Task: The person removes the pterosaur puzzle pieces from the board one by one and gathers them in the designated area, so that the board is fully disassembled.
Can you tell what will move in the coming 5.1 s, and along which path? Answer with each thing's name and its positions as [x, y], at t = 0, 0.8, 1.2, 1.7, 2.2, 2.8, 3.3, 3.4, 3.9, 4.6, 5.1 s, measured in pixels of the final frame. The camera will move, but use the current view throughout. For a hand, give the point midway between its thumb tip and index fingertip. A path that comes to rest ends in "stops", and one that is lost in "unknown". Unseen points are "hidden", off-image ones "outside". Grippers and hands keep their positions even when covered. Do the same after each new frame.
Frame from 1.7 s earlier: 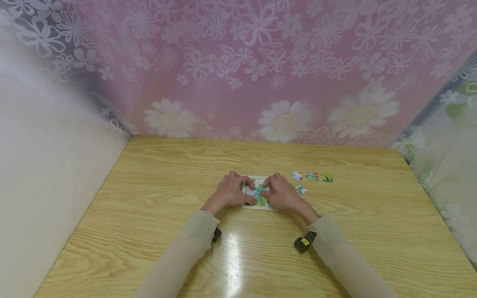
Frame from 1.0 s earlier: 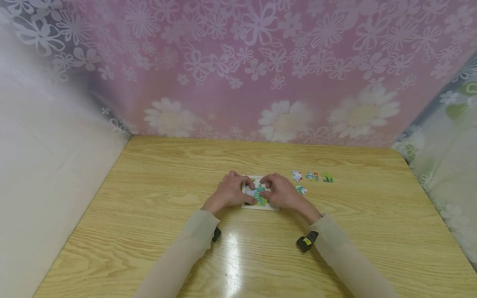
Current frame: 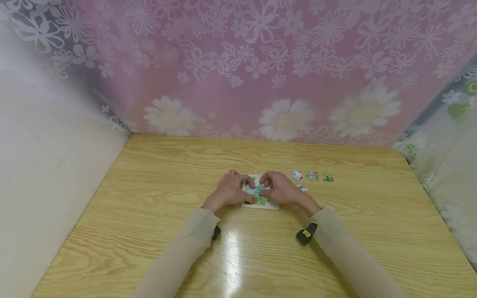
teal puzzle piece: [259, 190] [259, 189] [259, 190] [259, 190] [273, 187] [297, 188] [311, 190] [314, 190] [315, 191] hidden hidden
right hand: [265, 189] [264, 189] [265, 189] [265, 187] [279, 180] [304, 182] [318, 184] [320, 185] [322, 186] [314, 186] [290, 193]

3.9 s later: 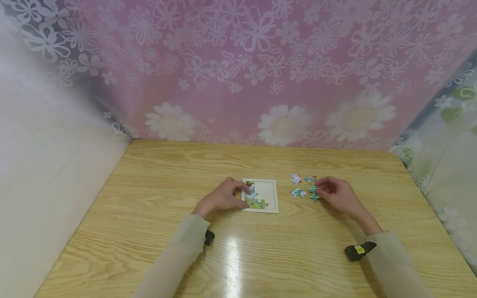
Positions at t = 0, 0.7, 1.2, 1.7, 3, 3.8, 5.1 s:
green and teal edge puzzle piece: [261, 204] [261, 204] [261, 204] [261, 204] [259, 203] [259, 201] [299, 194]
right hand: [320, 188] [312, 189] [289, 196] [272, 199] [266, 204] [268, 202] [309, 193]

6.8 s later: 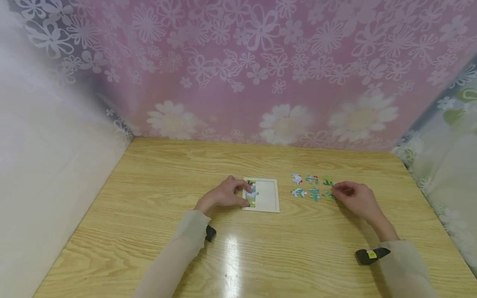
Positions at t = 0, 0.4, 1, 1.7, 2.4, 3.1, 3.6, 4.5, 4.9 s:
brown, green and pale blue corner puzzle piece: [251, 184] [251, 184] [251, 184] [251, 184] [251, 184] [251, 183] [251, 183] [272, 187] [289, 195]
left hand: [255, 199] [252, 186] stops
right hand: [336, 189] [326, 184] [296, 182] [268, 180] [260, 188] [260, 183] [259, 180] [281, 184] [298, 190]

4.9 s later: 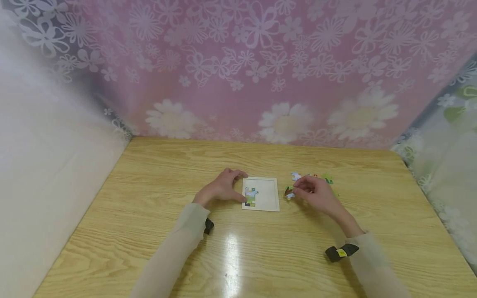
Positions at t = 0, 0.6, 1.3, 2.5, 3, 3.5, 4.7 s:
brown, green and pale blue corner puzzle piece: [289, 194] [298, 202] [301, 205] hidden hidden hidden [301, 204]
right hand: [298, 189] [307, 199] [308, 200] [272, 188] [262, 188] stops

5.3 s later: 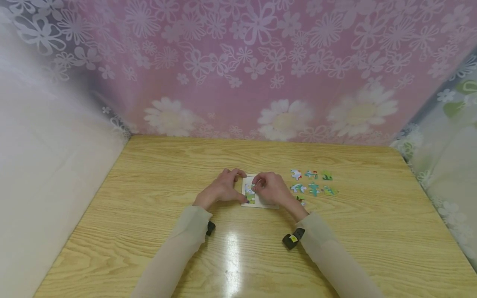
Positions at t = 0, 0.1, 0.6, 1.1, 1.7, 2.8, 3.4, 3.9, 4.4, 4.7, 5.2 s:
pale blue edge puzzle piece: [251, 188] [251, 188] [253, 188] [271, 192] [298, 197] [316, 203] hidden hidden [317, 203] stops
right hand: [259, 187] [259, 187] [262, 185] [279, 188] [307, 196] [323, 199] [313, 193] [290, 193] [274, 194] [267, 194] [259, 197]

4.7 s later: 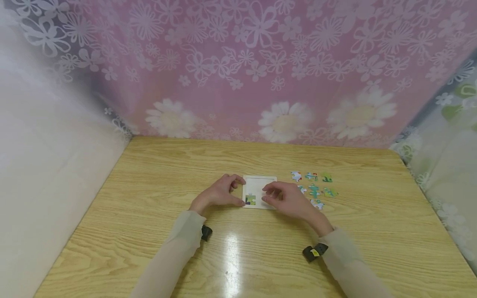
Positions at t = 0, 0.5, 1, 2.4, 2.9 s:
green corner puzzle piece with dark patch: [250, 199] [250, 199] [251, 199] [261, 195] [284, 196]
right hand: [267, 195] [260, 198] [259, 200] [271, 193] [291, 193]

